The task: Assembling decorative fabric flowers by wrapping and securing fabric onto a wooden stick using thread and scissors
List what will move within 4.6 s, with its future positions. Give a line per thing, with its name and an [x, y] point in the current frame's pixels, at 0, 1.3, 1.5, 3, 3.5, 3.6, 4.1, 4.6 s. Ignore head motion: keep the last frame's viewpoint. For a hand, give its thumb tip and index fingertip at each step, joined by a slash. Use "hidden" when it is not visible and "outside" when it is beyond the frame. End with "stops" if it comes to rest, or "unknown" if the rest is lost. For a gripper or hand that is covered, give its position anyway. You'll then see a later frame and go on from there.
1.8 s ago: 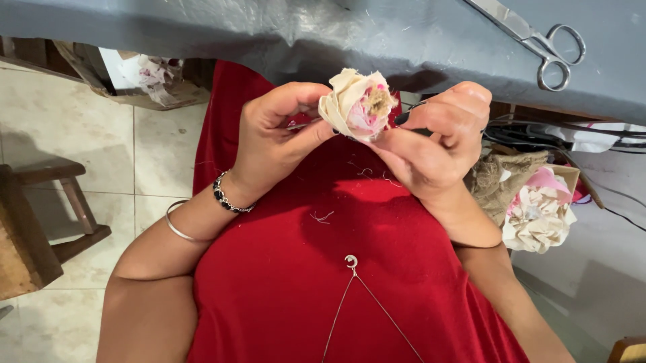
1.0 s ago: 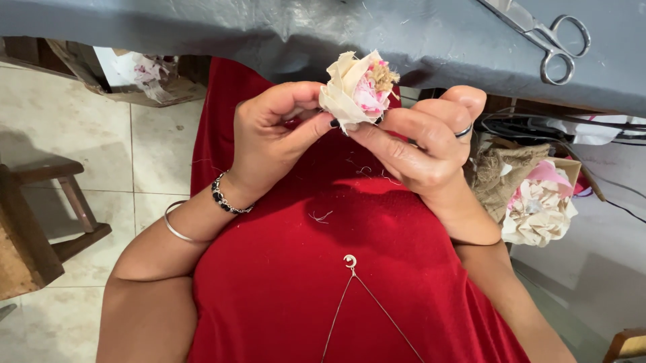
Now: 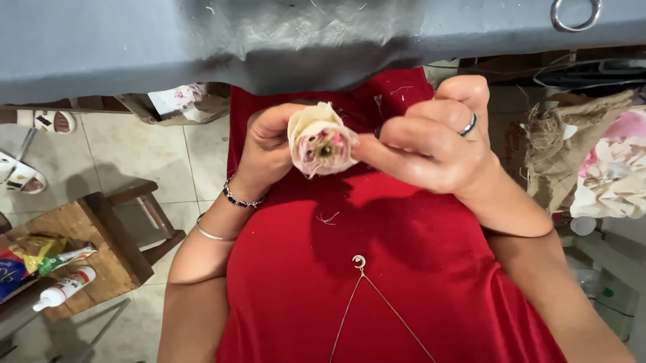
cream and pink fabric flower on a wooden stick: [322, 140] [332, 173] [333, 173] [346, 178] [346, 132] [336, 123] [329, 117] [328, 91]
left hand: [319, 141]/[319, 123] [312, 151]/[315, 144] [315, 152]/[318, 144] [331, 161]/[337, 155] [316, 142]/[314, 129] [309, 138]/[304, 127] [307, 129]/[298, 122] [310, 122]/[298, 113]
right hand: [358, 123]/[352, 139] [351, 141]/[353, 144] [344, 143]/[354, 148] [344, 159]/[342, 159] [375, 167]/[389, 156] [352, 170]/[366, 158] [335, 161]/[344, 160] [334, 140]/[346, 130]

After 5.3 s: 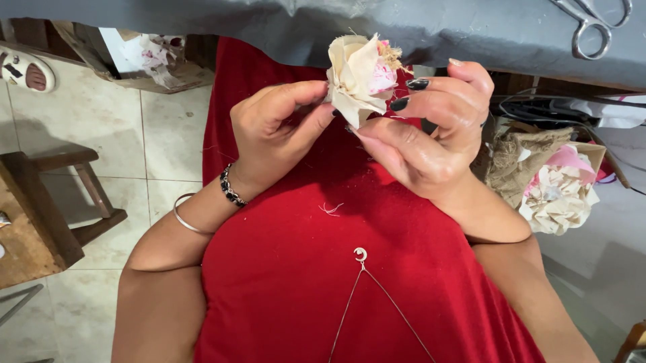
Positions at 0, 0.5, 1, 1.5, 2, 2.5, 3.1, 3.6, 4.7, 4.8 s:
cream and pink fabric flower on a wooden stick: [360, 79] [351, 72] [352, 88] [342, 100] [350, 104] [334, 126] [345, 169] [347, 171] [354, 165] [355, 168]
left hand: [332, 103]/[323, 89] [324, 97]/[322, 84] [322, 103]/[328, 92] [316, 108]/[322, 93] [324, 109]/[330, 97] [312, 117]/[316, 111] [322, 152]/[332, 139] [325, 149]/[337, 140] [333, 149]/[340, 143] [333, 151]/[342, 147]
right hand: [355, 121]/[366, 128] [351, 129]/[365, 128] [356, 114]/[369, 134] [372, 123]/[380, 133] [380, 116]/[387, 125] [374, 120]/[380, 137] [381, 151]/[394, 133] [368, 139]/[374, 133] [377, 141]/[365, 131] [371, 130]/[366, 131]

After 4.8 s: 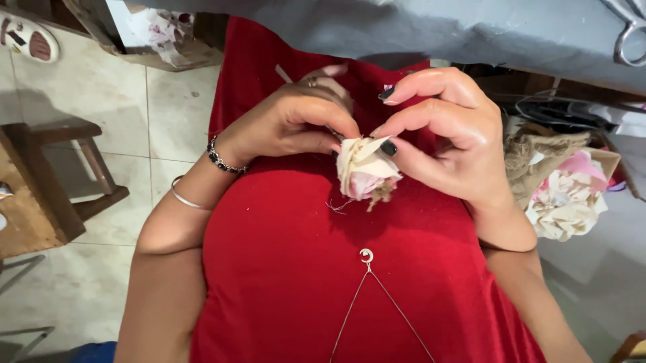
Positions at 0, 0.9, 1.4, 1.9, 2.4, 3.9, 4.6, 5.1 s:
cream and pink fabric flower on a wooden stick: [365, 168] [384, 58] [387, 61] [386, 64] [384, 64] [334, 37] [338, 46] [336, 26]
left hand: [344, 149]/[353, 145] [353, 97]/[340, 65] [352, 92]/[342, 70] [349, 88]/[343, 71] [347, 90]/[339, 74] [311, 76]/[317, 56] [309, 78]/[319, 53] [308, 67]/[319, 52]
right hand: [385, 130]/[381, 130] [387, 110]/[403, 104] [371, 112]/[389, 108] [360, 108]/[365, 118] [363, 130]/[389, 104] [329, 89]/[357, 78] [334, 107]/[348, 94] [362, 88]/[415, 57]

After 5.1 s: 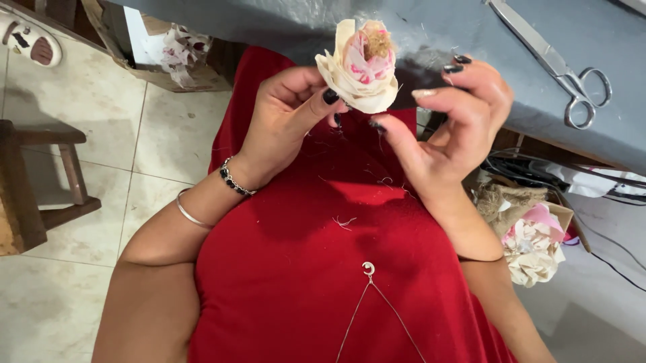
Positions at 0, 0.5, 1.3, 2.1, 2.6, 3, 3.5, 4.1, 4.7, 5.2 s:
cream and pink fabric flower on a wooden stick: [360, 68] [364, 73] [369, 68] [393, 14] outside outside outside [452, 8] [447, 39] outside
left hand: [334, 96]/[342, 86] [334, 94]/[343, 87] [340, 106]/[350, 85] [335, 71]/[335, 28] [354, 78]/[371, 78] [389, 73]/[401, 72] [372, 77]/[378, 66] [386, 108]/[399, 98] [374, 109]/[388, 103] [354, 75]/[368, 61]
right hand: [380, 117]/[426, 98] [363, 115]/[383, 109] [414, 124]/[427, 127] [351, 139]/[338, 132] [383, 128]/[359, 119] [379, 129]/[358, 121] [386, 131]/[368, 117] [435, 127]/[418, 99] [415, 122]/[412, 117] [578, 82]/[586, 64]

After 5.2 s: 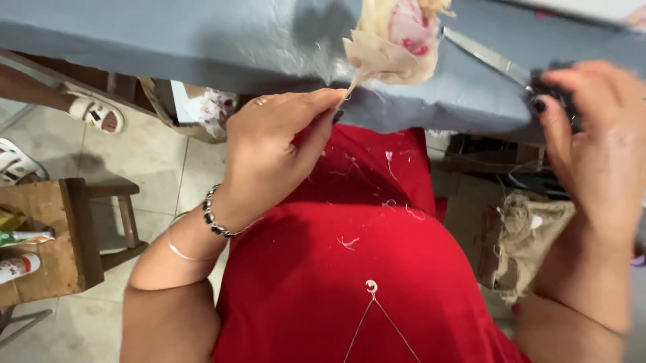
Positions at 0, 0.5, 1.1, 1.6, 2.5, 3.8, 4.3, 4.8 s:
cream and pink fabric flower on a wooden stick: [395, 42] outside outside outside outside outside outside outside
silver metal scissors: [517, 75] [521, 82] [473, 117] [418, 53] [446, 100] [435, 70] [465, 98] [429, 46]
left hand: [332, 108]/[341, 96] [229, 18]/[247, 25] [172, 14]/[200, 14] [196, 41]/[232, 54] [277, 19]/[278, 6] [310, 38]/[323, 32] [292, 23]/[297, 12] [312, 90]/[331, 66]
right hand: [546, 93]/[549, 77] [552, 111]/[546, 80] [488, 194]/[524, 128] [427, 126]/[487, 61] [454, 172]/[470, 136] [459, 156]/[466, 133] [478, 155]/[494, 129] [466, 108]/[456, 87]

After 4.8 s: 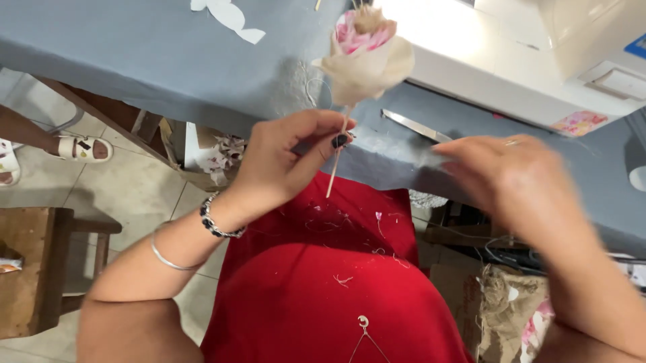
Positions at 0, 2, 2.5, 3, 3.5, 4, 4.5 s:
cream and pink fabric flower on a wooden stick: [364, 58] [483, 150] [468, 144] [464, 145] [470, 143] [464, 149] [503, 153]
right hand: [447, 169]/[438, 153] [369, 205]/[370, 207] [362, 206]/[364, 205] [360, 207]/[361, 207] [361, 206]/[363, 206] [354, 209]/[357, 207] [367, 205]/[374, 204]

